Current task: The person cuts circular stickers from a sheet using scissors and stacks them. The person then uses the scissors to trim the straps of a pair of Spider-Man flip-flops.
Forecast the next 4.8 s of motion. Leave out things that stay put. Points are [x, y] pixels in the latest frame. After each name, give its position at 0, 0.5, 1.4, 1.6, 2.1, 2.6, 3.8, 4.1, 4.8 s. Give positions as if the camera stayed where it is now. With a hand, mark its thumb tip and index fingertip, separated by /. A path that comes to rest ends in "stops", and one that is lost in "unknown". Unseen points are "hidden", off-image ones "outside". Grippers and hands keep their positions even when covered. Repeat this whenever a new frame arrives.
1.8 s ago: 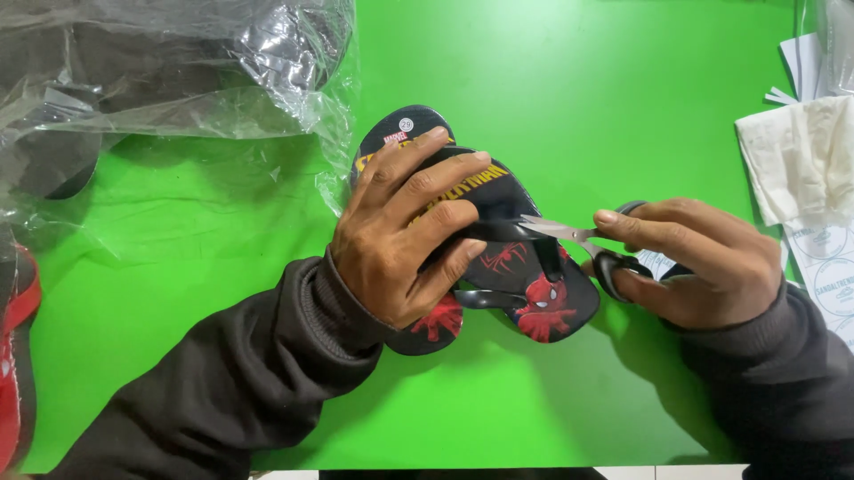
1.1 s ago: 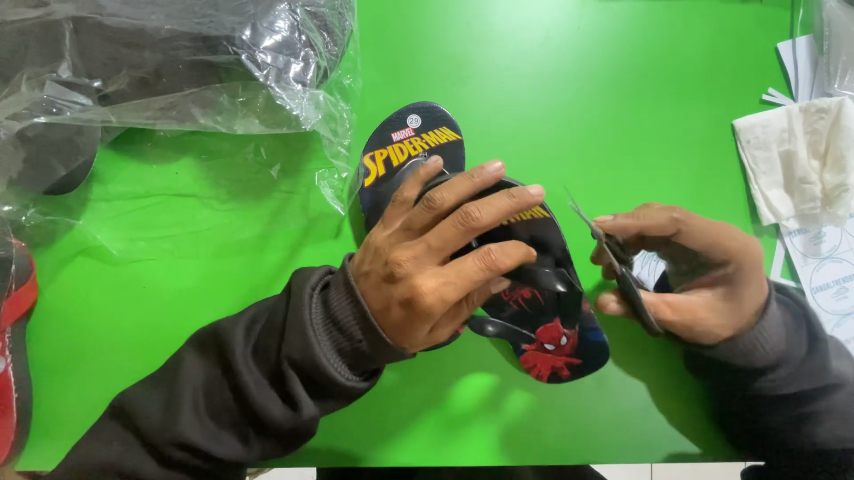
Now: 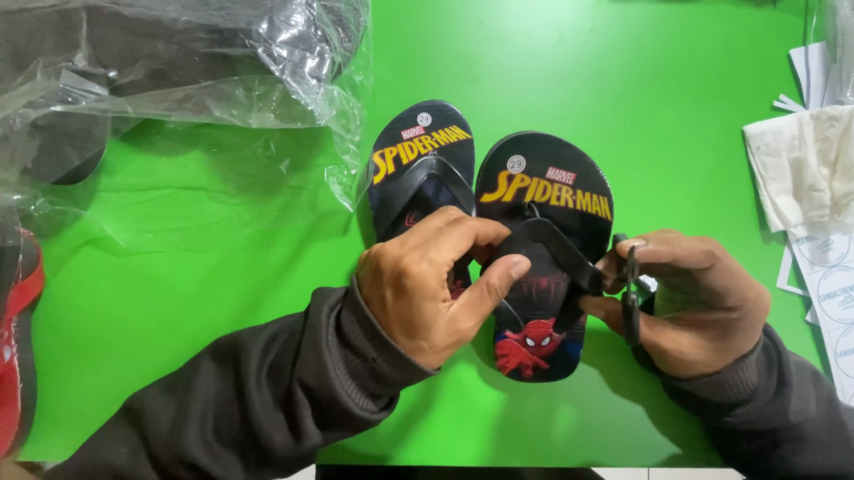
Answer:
black-handled scissors: [631, 287] [596, 287] [580, 304] [578, 305] [580, 308] [583, 310] [592, 311] [597, 312] [608, 302]
black Spider-Man flip-flop: [540, 256] [498, 249] [507, 265] [510, 265] [513, 270] [514, 272] [516, 278] stops
left hand: [518, 258]/[503, 239] [501, 265]/[481, 265] [508, 272]/[474, 273] [505, 278]/[478, 281] [509, 284]/[482, 288] [512, 284]/[485, 287] [517, 284]/[488, 290] [518, 288]/[489, 291] [525, 289]/[507, 279]
right hand: [589, 312]/[638, 258] [588, 342]/[590, 261] [577, 352]/[578, 279] [580, 357]/[581, 286] [580, 357]/[581, 295] [588, 368]/[585, 289] [597, 367]/[587, 289] [605, 368]/[594, 289] [614, 359]/[600, 282]

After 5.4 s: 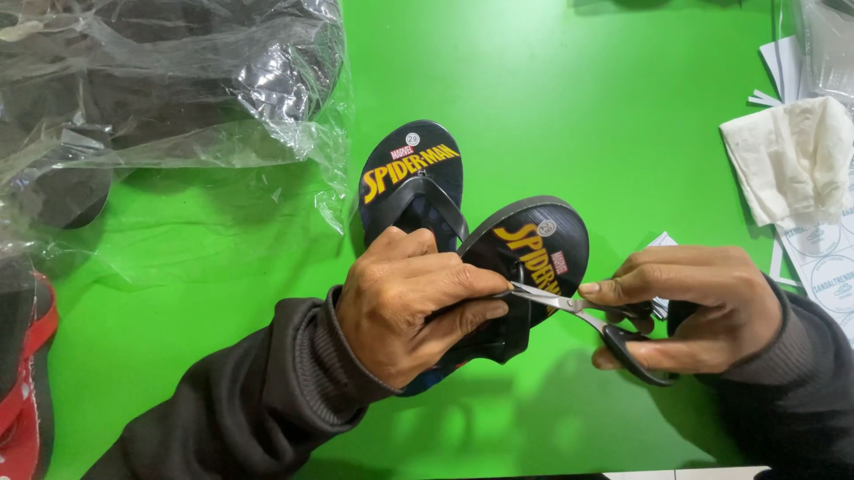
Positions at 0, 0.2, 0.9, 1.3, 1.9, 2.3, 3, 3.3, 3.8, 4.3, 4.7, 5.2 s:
black-handled scissors: [587, 313] [589, 318] [589, 326] [593, 327] [591, 324] [591, 298] [586, 280] [578, 291] [582, 327] [580, 326] [580, 313] [580, 280]
black Spider-Man flip-flop: [496, 293] [498, 296] [487, 299] [484, 300] [487, 301] [487, 295] [467, 294] [477, 304] [473, 311] [477, 305] [476, 302] [487, 308]
left hand: [504, 303]/[505, 290] [502, 309]/[505, 293] [495, 311]/[502, 294] [492, 310]/[504, 295] [495, 311]/[504, 294] [502, 309]/[502, 296] [482, 269]/[482, 233] [460, 282]/[500, 240] [477, 258]/[500, 241] [486, 257]/[489, 235] [484, 267]/[489, 227] [474, 291]/[477, 260]
right hand: [606, 359]/[590, 295] [607, 363]/[593, 302] [605, 377]/[591, 312] [609, 382]/[591, 316] [608, 375]/[589, 311] [598, 342]/[594, 282] [601, 322]/[596, 263] [580, 329]/[581, 271] [598, 353]/[587, 308] [596, 371]/[581, 318] [605, 351]/[590, 301] [593, 318]/[588, 273]

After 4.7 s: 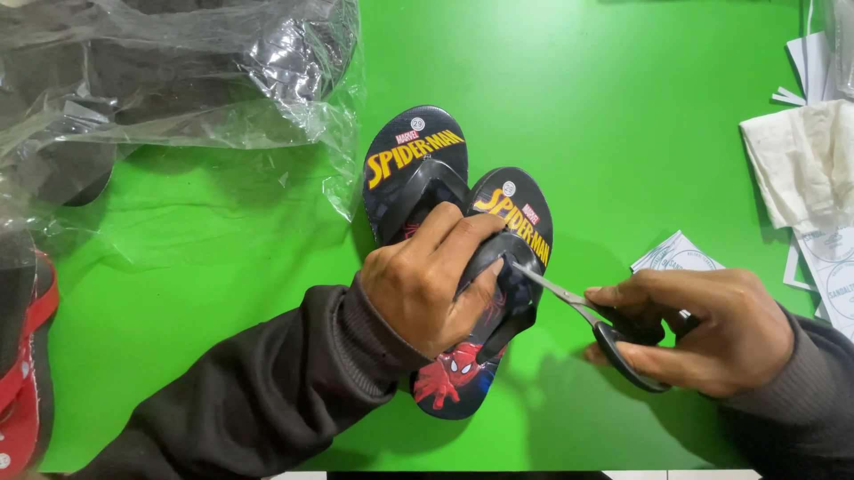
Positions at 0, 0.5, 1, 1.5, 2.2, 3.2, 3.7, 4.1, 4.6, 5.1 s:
black-handled scissors: [588, 311] [590, 277] [594, 270] [593, 263] [589, 252] [591, 238] [581, 252] [602, 263] [607, 253] [585, 261]
black Spider-Man flip-flop: [486, 296] [497, 302] [496, 277] [542, 327] [550, 333] [539, 332] [542, 328] [542, 327] [545, 329] [542, 342]
left hand: [495, 261]/[501, 219] [485, 285]/[489, 253] [489, 256]/[478, 226] [533, 336]/[491, 321] [536, 311]/[519, 220] [536, 302]/[513, 255] [542, 299]/[523, 204] [534, 291]/[515, 241] [518, 293]/[508, 245] [523, 264]/[515, 243]
right hand: [613, 350]/[600, 299] [602, 316]/[598, 270] [602, 312]/[605, 260] [590, 298]/[596, 239] [584, 288]/[588, 235] [601, 268]/[604, 223] [597, 286]/[592, 238] [632, 298]/[619, 250] [626, 288]/[619, 239] [596, 294]/[590, 244]

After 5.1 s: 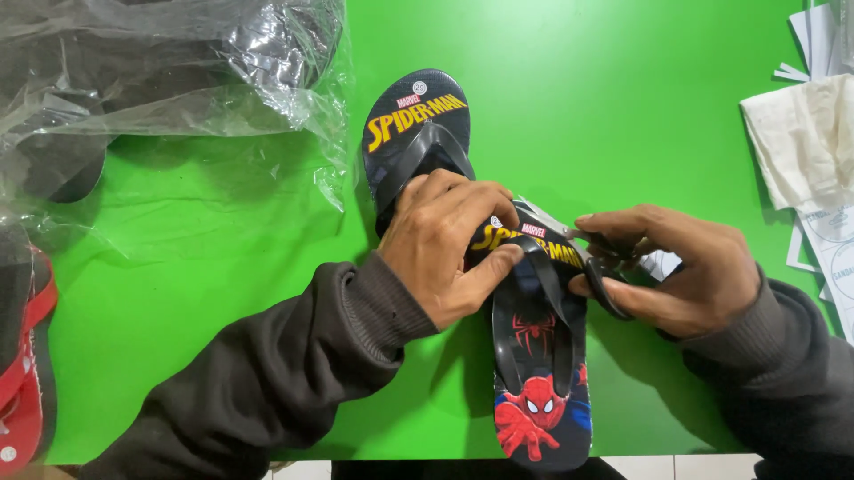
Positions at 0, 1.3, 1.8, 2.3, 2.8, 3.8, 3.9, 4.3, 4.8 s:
black-handled scissors: [580, 247] [589, 234] [644, 243] [635, 237] [620, 246] [606, 288] [633, 267] [592, 274] [594, 275]
black Spider-Man flip-flop: [536, 329] [511, 344] [532, 340] [528, 337] [508, 341] [482, 342] [482, 341] [516, 319] [517, 328]
left hand: [516, 250]/[508, 229] [574, 332]/[520, 274] [517, 317]/[514, 221] [503, 288]/[514, 263] [500, 266]/[510, 270] [508, 271]/[507, 276] [507, 270]/[511, 272] [517, 252]/[531, 256] [528, 266]/[517, 267]
right hand: [591, 280]/[586, 229] [567, 289]/[587, 225] [599, 284]/[644, 229] [597, 283]/[631, 218] [591, 287]/[616, 227] [638, 312]/[620, 262] [646, 305]/[645, 238] [577, 290]/[604, 245] [566, 275]/[595, 251]

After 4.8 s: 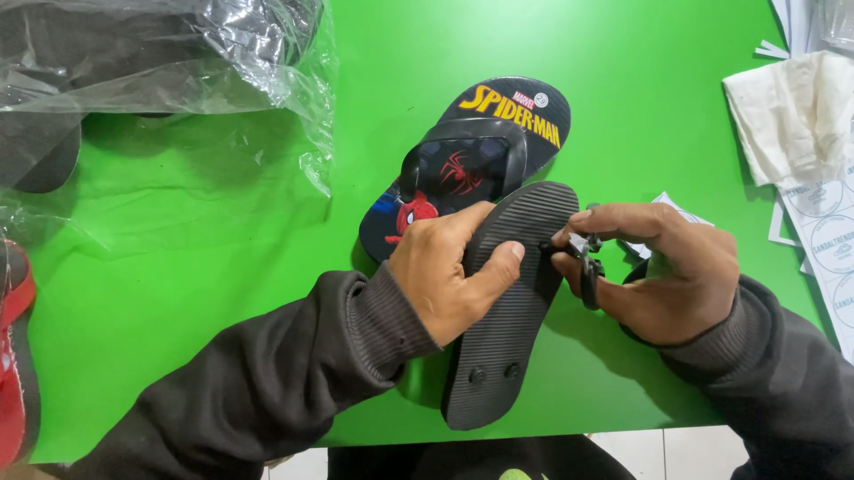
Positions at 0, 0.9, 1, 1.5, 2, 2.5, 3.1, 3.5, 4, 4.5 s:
black-handled scissors: [582, 252] [559, 238] [561, 235] [602, 231] [653, 208] [597, 250] [581, 263] [578, 260] [576, 259] [589, 259]
black Spider-Man flip-flop: [507, 307] [531, 327] [530, 325] [533, 327] [540, 322] [530, 328] [524, 320] [520, 319] stops
left hand: [516, 244]/[506, 247] [525, 278]/[521, 208] [527, 280]/[522, 215] [533, 247]/[543, 212] [540, 242]/[553, 230] [512, 226]/[506, 230] [506, 218]/[498, 224] [499, 217]/[497, 225] stops
right hand: [555, 254]/[582, 227] [564, 245]/[556, 213] [571, 246]/[560, 210] [561, 246]/[580, 199] [600, 220]/[643, 166] [617, 275]/[615, 226] [588, 284]/[596, 239] [584, 270]/[581, 237] [602, 264]/[580, 236] [594, 281]/[597, 231]

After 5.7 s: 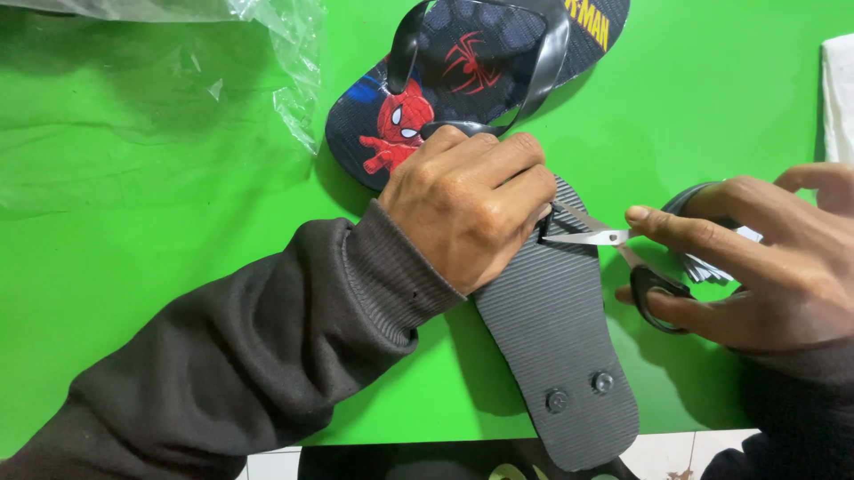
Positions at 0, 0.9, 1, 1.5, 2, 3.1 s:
right hand: [630, 281]/[633, 209] [629, 268]/[638, 210] [634, 267]/[639, 214] [633, 270]/[641, 217] [642, 261]/[645, 217] [643, 299]/[638, 227]

